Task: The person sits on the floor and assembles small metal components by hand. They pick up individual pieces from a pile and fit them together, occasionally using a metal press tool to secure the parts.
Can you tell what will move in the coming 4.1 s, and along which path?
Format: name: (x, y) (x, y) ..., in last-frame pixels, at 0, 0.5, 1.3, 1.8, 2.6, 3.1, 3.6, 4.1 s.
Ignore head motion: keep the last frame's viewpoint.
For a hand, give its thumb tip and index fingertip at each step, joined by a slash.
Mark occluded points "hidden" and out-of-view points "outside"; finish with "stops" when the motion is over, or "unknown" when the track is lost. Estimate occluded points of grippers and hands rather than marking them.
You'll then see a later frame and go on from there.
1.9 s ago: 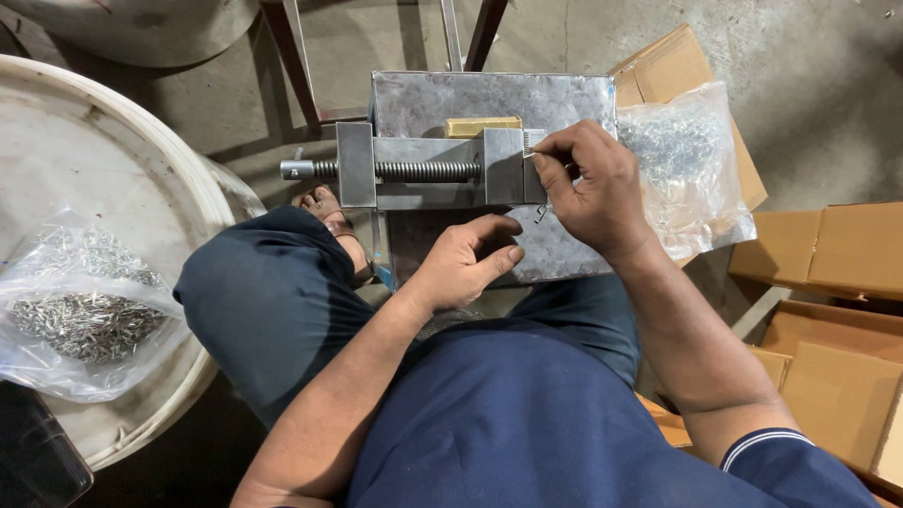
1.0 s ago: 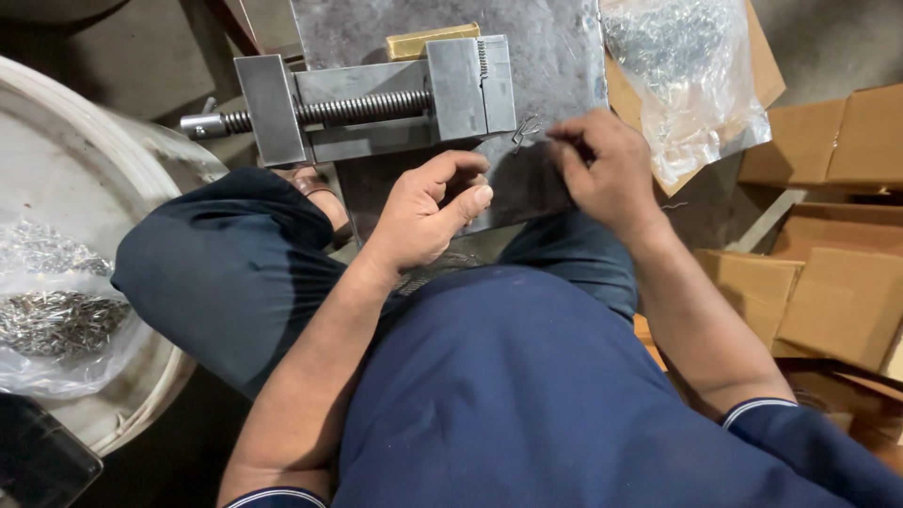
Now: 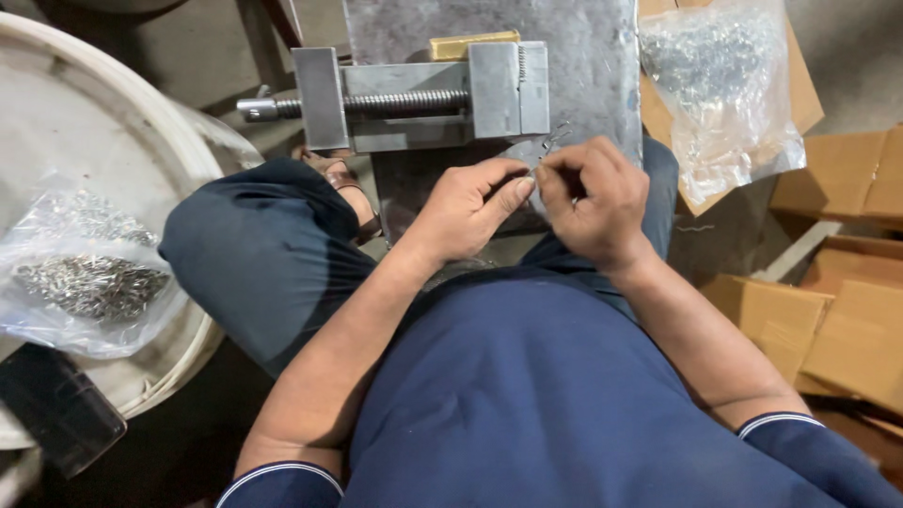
small bent metal pin: (533, 169) (529, 168) (530, 72) (528, 73) hidden hidden hidden hidden
small bent metal pin: hidden hidden hidden hidden hidden (548, 146) (525, 173) (536, 166)
right hand: (544, 166)/(554, 166) (544, 163)/(548, 157) (543, 76)/(548, 69) (542, 75)/(544, 66) (557, 173)/(556, 163) (551, 164)/(558, 157) (546, 170)/(544, 179) (541, 164)/(546, 158)

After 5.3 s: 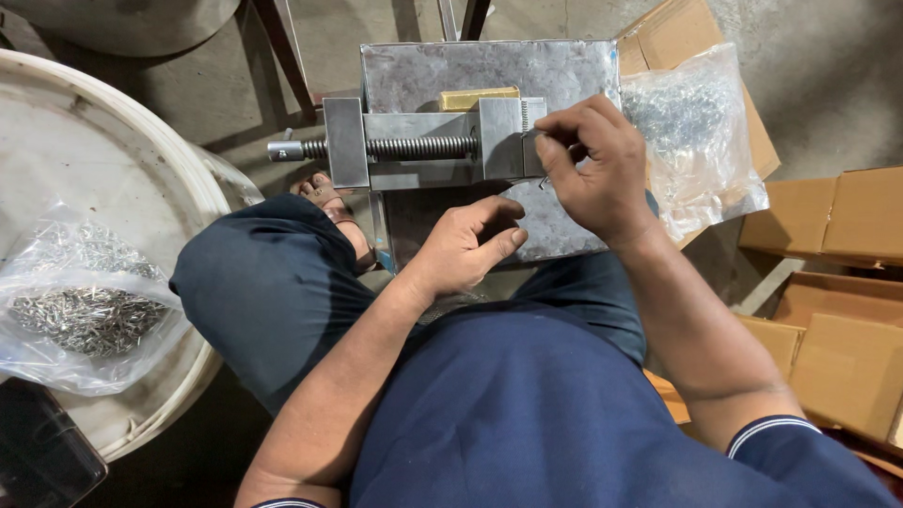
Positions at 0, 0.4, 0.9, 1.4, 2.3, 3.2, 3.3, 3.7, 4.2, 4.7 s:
small bent metal pin: hidden hidden (566, 177) (527, 214) (533, 132) (531, 132) (531, 132) (532, 132) (529, 144) hidden
right hand: (544, 139)/(542, 129) (577, 146)/(576, 135) (564, 185)/(570, 177) (537, 208)/(548, 208) (542, 135)/(548, 132) (541, 135)/(547, 134) (541, 134)/(547, 133) (544, 133)/(551, 133) (538, 149)/(544, 145) (572, 177)/(573, 168)

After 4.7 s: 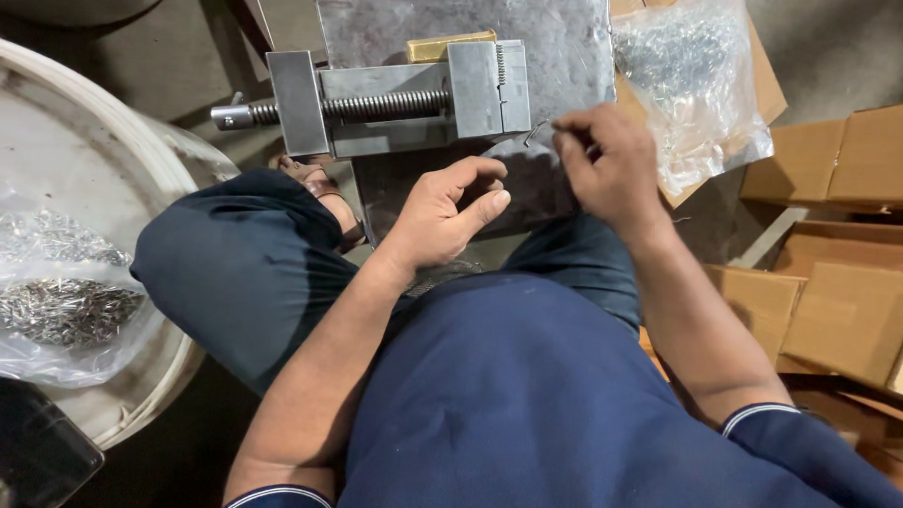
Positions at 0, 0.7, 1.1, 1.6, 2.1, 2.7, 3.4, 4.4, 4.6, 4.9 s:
small bent metal pin: hidden hidden (514, 143) (511, 145) (510, 181) (524, 116) hidden hidden hidden hidden
small bent metal pin: hidden hidden hidden hidden hidden hidden hidden (510, 175) (507, 181) (528, 149)
left hand: (503, 199)/(502, 178) (498, 195)/(500, 176) (503, 197)/(502, 177) (504, 197)/(504, 179) (504, 194)/(503, 168) (501, 186)/(504, 172) (509, 199)/(505, 180) (504, 188)/(508, 185) (505, 192)/(509, 195) (507, 188)/(512, 180)
right hand: (560, 129)/(561, 119) (520, 146)/(529, 139) (553, 151)/(546, 137) (517, 156)/(515, 147) (529, 177)/(524, 179) (536, 120)/(541, 115) (575, 102)/(576, 91) (515, 178)/(519, 170) (518, 184)/(519, 169) (533, 153)/(536, 149)

